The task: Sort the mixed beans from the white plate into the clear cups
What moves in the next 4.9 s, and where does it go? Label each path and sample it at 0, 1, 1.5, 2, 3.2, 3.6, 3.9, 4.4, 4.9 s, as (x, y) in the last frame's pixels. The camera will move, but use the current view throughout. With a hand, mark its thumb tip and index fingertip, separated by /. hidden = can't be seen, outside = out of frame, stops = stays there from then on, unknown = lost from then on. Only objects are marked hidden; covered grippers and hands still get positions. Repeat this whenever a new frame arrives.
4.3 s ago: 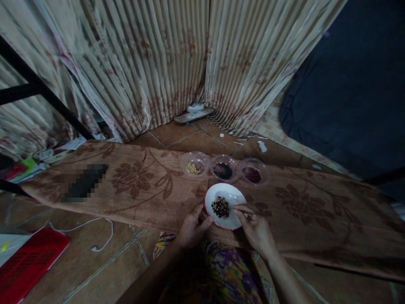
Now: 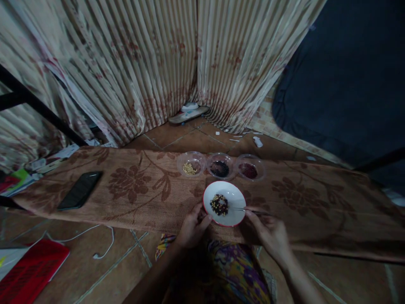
thin metal chopsticks: (250, 211) (245, 215) (245, 214) (245, 215) (233, 212) (238, 216) (247, 208) (240, 210) (248, 211)
right hand: (247, 212)/(245, 210) (241, 215)/(237, 214) (240, 215)/(237, 214) (241, 216)/(237, 215) (227, 210)/(222, 208) (232, 216)/(227, 214) (245, 208)/(241, 207) (235, 211)/(230, 207) (246, 212)/(241, 210)

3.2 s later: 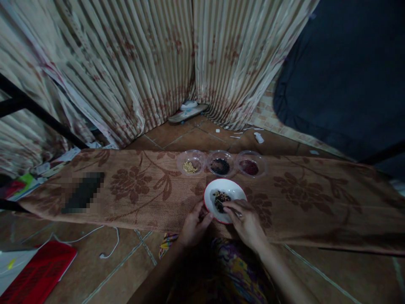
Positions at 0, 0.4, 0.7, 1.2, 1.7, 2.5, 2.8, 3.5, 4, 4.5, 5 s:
thin metal chopsticks: (234, 209) (240, 214) (248, 205) (242, 207) (250, 208) (249, 211) (249, 211) (253, 210) (228, 166) (237, 173) (252, 205)
right hand: (228, 208)/(223, 206) (233, 213)/(228, 212) (246, 205)/(242, 204) (236, 209)/(231, 205) (247, 209)/(242, 207) (248, 211)/(243, 211) (247, 212)/(243, 210) (250, 210)/(244, 209) (223, 168)/(219, 168) (233, 174)/(231, 173) (252, 207)/(250, 204)

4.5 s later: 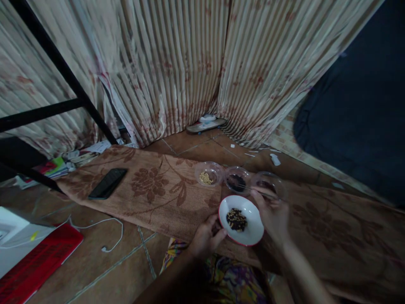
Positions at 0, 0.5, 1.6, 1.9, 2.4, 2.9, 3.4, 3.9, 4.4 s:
thin metal chopsticks: (259, 192) (269, 229) (264, 230) (262, 231) (257, 231) (256, 231) (255, 230) (262, 228) (266, 192)
right hand: (255, 192)/(251, 191) (269, 231)/(266, 228) (260, 230)/(257, 228) (257, 230)/(253, 228) (252, 230)/(247, 228) (251, 229)/(245, 226) (250, 231)/(245, 228) (258, 227)/(253, 225) (264, 193)/(258, 192)

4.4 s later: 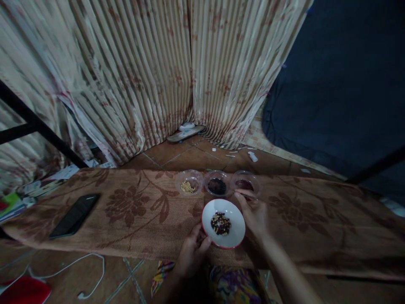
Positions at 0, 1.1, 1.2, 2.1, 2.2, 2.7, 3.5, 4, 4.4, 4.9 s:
thin metal chopsticks: (240, 193) (250, 230) (250, 230) (249, 230) (249, 230) (249, 232) (249, 232) (250, 233) (251, 232) (248, 230)
right hand: (238, 194)/(234, 193) (246, 230)/(243, 228) stops

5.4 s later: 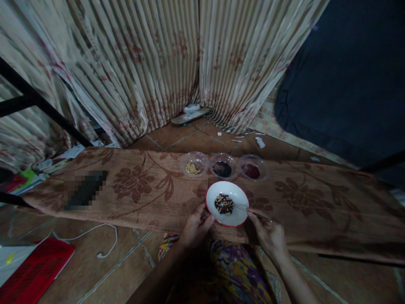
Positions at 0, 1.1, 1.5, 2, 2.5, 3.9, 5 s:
thin metal chopsticks: (253, 213) (253, 214) (254, 212) (217, 163) (250, 181) (252, 214) (250, 213)
right hand: (250, 214)/(246, 213) (250, 214)/(247, 212) (252, 212)/(249, 210) (215, 164)/(211, 165) (245, 180)/(243, 181) (248, 214)/(244, 212) (247, 212)/(243, 212)

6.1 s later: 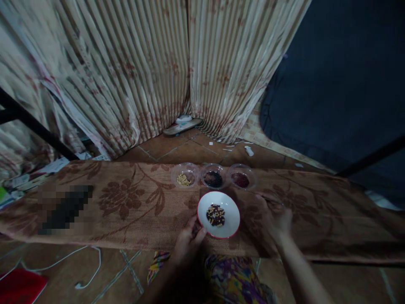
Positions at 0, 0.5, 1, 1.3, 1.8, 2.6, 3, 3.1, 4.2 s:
thin metal chopsticks: (263, 198) (261, 195) (246, 220) (243, 218) (241, 218) (243, 219) (240, 219) (239, 219) (243, 219)
right hand: (258, 196)/(254, 196) (260, 195)/(256, 194) (243, 220)/(239, 220) (240, 219)/(237, 218) (238, 218)/(234, 219) (240, 219)/(236, 219) (237, 219)/(233, 219) (237, 219)/(233, 219) (240, 219)/(237, 218)

